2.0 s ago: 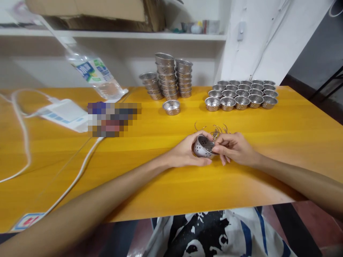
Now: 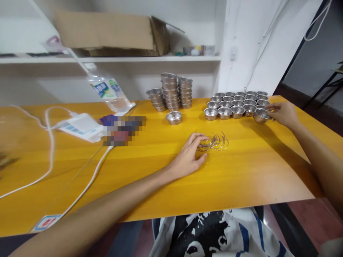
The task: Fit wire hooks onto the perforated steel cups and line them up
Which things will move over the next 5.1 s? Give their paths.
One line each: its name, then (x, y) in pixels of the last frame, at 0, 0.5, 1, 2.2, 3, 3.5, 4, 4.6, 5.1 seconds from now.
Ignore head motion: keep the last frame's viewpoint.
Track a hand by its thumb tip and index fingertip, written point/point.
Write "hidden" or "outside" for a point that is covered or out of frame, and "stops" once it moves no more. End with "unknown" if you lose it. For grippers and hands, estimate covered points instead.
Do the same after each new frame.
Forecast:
perforated steel cup: (174, 118) (174, 118) (174, 118) (197, 133) (204, 146) stops
curved wire hook: hidden hidden hidden (220, 127) (217, 131) (217, 130) (217, 132) stops
left hand: (205, 154)/(210, 141) (205, 154)/(209, 141) (179, 128)/(180, 119) (198, 139)/(189, 136) (206, 150)/(202, 137) (207, 149)/(203, 138) (207, 149)/(203, 139) stops
right hand: (267, 113)/(265, 110) (266, 114)/(264, 113) (268, 108)/(266, 107) (230, 130)/(226, 131) (227, 137)/(225, 139) (226, 138)/(224, 139) stops

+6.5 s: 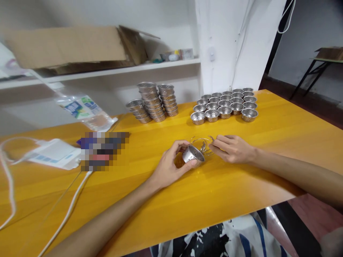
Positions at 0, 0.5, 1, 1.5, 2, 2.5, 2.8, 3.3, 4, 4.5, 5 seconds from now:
perforated steel cup: (193, 156) (201, 161) (203, 168) (203, 166) (199, 162) (197, 163) (197, 163) (198, 164) (229, 119) (238, 115) (237, 117)
curved wire hook: (204, 140) (207, 151) (205, 151) (200, 157) (200, 156) (200, 157) (200, 159) (201, 160) hidden hidden hidden
left hand: (197, 160)/(191, 146) (201, 167)/(200, 155) (203, 174)/(204, 161) (203, 170)/(204, 161) (206, 171)/(203, 157) (202, 171)/(203, 158) (203, 172)/(204, 159) (202, 173)/(202, 160) (196, 156)/(195, 137) (195, 157)/(198, 145) (190, 150)/(191, 145)
right hand: (213, 147)/(214, 149) (213, 156)/(209, 158) (210, 145)/(204, 145) (206, 155)/(202, 157) (202, 155)/(206, 156) (199, 162)/(206, 161) (199, 165)/(210, 163) (200, 165)/(207, 162) (232, 116)/(227, 112) (239, 110)/(237, 108) (240, 107)/(239, 108)

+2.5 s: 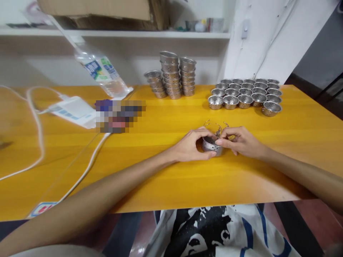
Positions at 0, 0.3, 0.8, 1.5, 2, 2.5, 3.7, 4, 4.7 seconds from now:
perforated steel cup: (212, 146) (213, 146) (214, 147) (249, 109) (256, 108) stops
left hand: (215, 154)/(216, 142) (216, 155)/(217, 144) (215, 156)/(216, 144) (211, 139)/(214, 119) (210, 140)/(215, 129) (206, 132)/(207, 128) (175, 103)/(170, 95) (159, 77)/(155, 81) unknown
right hand: (215, 145)/(220, 146) (215, 148)/(224, 148) (217, 147)/(222, 147) (253, 106)/(248, 101) (260, 102)/(257, 100) (262, 99)/(260, 100) (229, 134)/(223, 129) (226, 138)/(222, 135) (227, 142)/(222, 138)

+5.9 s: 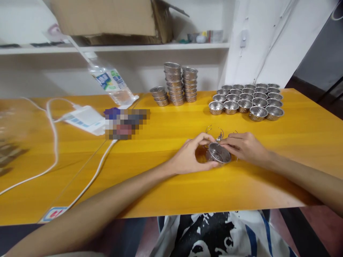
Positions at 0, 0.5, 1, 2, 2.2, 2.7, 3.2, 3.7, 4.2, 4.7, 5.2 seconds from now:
perforated steel cup: (219, 153) (221, 155) (218, 154) (215, 155) (215, 154) (216, 155) (211, 143) (213, 145) stops
curved wire hook: (219, 143) (219, 144) (217, 149) (220, 152) (220, 152) (222, 153) (221, 142) (221, 143) (220, 145) (220, 144) (221, 142)
left hand: (219, 167)/(215, 144) (221, 169)/(220, 149) (218, 168)/(221, 153) (217, 168)/(222, 152) (216, 167)/(222, 152) (216, 168)/(221, 152) (211, 152)/(215, 137) (212, 152)/(217, 140) stops
right hand: (222, 145)/(219, 146) (221, 143)/(219, 146) (221, 157)/(216, 150) (217, 164)/(226, 157) (217, 163)/(225, 156) (219, 163)/(225, 158) (222, 149)/(223, 143) (223, 147)/(223, 149) (218, 149)/(223, 151) (218, 149)/(224, 151) (219, 147)/(220, 137)

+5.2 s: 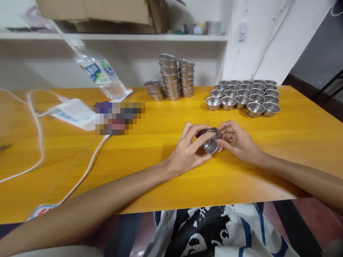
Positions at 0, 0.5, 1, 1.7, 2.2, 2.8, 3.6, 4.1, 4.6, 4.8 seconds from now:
perforated steel cup: (211, 141) (228, 124) (237, 111) stops
perforated steel cup: (168, 60) (168, 60) (168, 60) (168, 60) (169, 60) (156, 33) (162, 55) (220, 142) stops
curved wire hook: hidden hidden hidden hidden hidden hidden (226, 136) (223, 126) (219, 134) (219, 133)
left hand: (210, 148)/(217, 134) (210, 145)/(212, 117) (206, 145)/(216, 123) (206, 145)/(215, 129) (175, 82)/(165, 61) (166, 48)/(153, 44) (179, 52)/(157, 61) (219, 158)/(216, 133) stops
right hand: (216, 142)/(217, 133) (228, 121)/(237, 119) (239, 109)/(243, 111) (249, 109)/(246, 107) (223, 137)/(220, 131) (233, 140)/(226, 130) (232, 135)/(225, 136) (230, 125)/(225, 128) (222, 137)/(217, 138) (223, 135)/(218, 136)

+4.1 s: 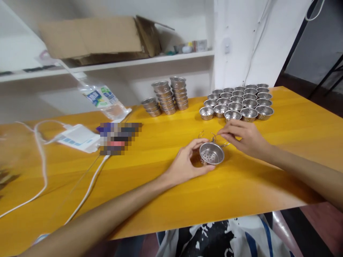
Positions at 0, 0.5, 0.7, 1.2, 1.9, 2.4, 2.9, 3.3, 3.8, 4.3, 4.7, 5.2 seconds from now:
perforated steel cup: (211, 154) (210, 156) (210, 156) (209, 157) (208, 156) (206, 154) (204, 153) (203, 150) (211, 119) (216, 119) stops
curved wire hook: (216, 136) (214, 144) (213, 143) (212, 143) (210, 149) (211, 150) (211, 152) (212, 145) hidden hidden hidden hidden
left hand: (216, 169)/(211, 143) (214, 170)/(213, 146) (214, 169)/(212, 145) (215, 170)/(213, 145) (213, 166)/(212, 147) (214, 166)/(211, 147) (214, 164)/(211, 147) (212, 160)/(208, 142) (215, 126)/(212, 117) (220, 125)/(217, 120) (197, 93)/(197, 98) (187, 76)/(180, 79)
right hand: (222, 135)/(218, 137) (216, 147)/(212, 148) (216, 145)/(213, 146) (216, 142)/(213, 146) (211, 150)/(210, 151) (209, 156)/(219, 154) (210, 159)/(219, 155) (214, 147)/(214, 151) (210, 156)/(204, 144) (210, 155)/(204, 144) (212, 153)/(206, 145) (214, 151)/(208, 149)

